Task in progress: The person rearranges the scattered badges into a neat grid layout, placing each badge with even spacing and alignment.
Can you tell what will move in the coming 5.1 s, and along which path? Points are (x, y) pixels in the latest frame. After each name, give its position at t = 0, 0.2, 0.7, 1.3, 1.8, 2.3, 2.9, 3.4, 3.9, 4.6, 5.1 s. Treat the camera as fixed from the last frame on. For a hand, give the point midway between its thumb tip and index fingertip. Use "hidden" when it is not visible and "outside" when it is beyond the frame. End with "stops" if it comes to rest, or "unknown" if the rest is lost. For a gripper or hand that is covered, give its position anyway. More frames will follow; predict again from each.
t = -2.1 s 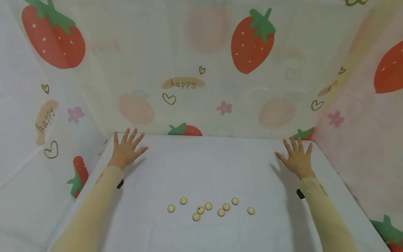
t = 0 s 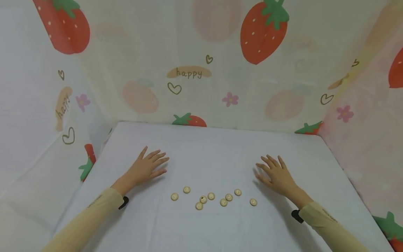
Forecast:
round gold badge: (253, 202) (253, 202) (253, 202) (253, 202) (253, 201) (252, 202) (252, 201) (252, 197) (253, 186) (253, 176) (255, 169)
left hand: (168, 162) (168, 167) (169, 180) (171, 189) (172, 192) (174, 192) stops
right hand: (251, 167) (251, 170) (253, 180) (249, 193) (248, 199) (247, 198) (246, 197) (247, 192) (248, 183) (248, 174) (250, 167)

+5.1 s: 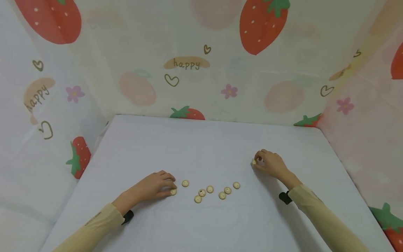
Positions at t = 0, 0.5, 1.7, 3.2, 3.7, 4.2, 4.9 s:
round gold badge: (254, 162) (257, 156) (256, 147) stops
right hand: (249, 160) (252, 154) (251, 146) stops

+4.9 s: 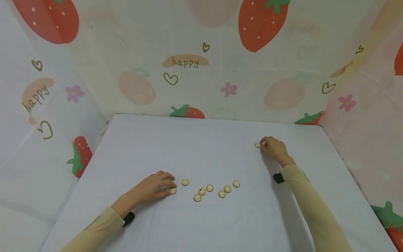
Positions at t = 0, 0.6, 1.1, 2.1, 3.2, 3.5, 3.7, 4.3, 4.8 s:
right hand: (254, 144) (252, 144) (252, 144) (256, 147) (245, 159) (239, 166) (237, 170) (234, 177) (232, 181)

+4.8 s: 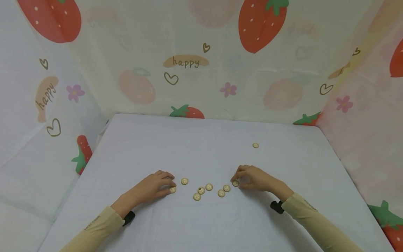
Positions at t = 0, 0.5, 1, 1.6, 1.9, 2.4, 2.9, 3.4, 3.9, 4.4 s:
round gold badge: (236, 183) (235, 183) (236, 183) (235, 181) (235, 179) (235, 172) (237, 163) (238, 157) (242, 151) (243, 148)
right hand: (231, 180) (230, 180) (230, 180) (229, 178) (230, 177) (230, 169) (233, 161) (234, 154) (237, 150) (238, 146)

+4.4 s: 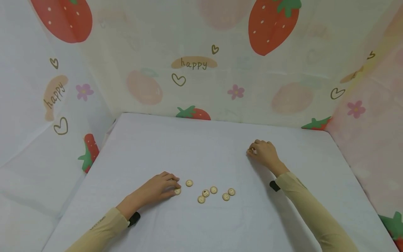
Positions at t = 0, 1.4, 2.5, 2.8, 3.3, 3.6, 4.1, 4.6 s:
right hand: (244, 149) (245, 147) (244, 146) (244, 145) (245, 150) (246, 152) (244, 158) (240, 165)

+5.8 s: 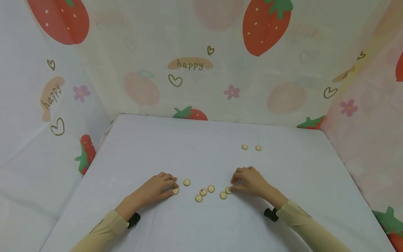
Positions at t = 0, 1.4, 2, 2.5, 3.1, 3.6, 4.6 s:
round gold badge: (229, 190) (228, 189) (230, 179) (232, 167) (235, 160) (235, 156) (232, 147)
right hand: (227, 182) (224, 185) (226, 176) (229, 164) (231, 157) (231, 153) (228, 145)

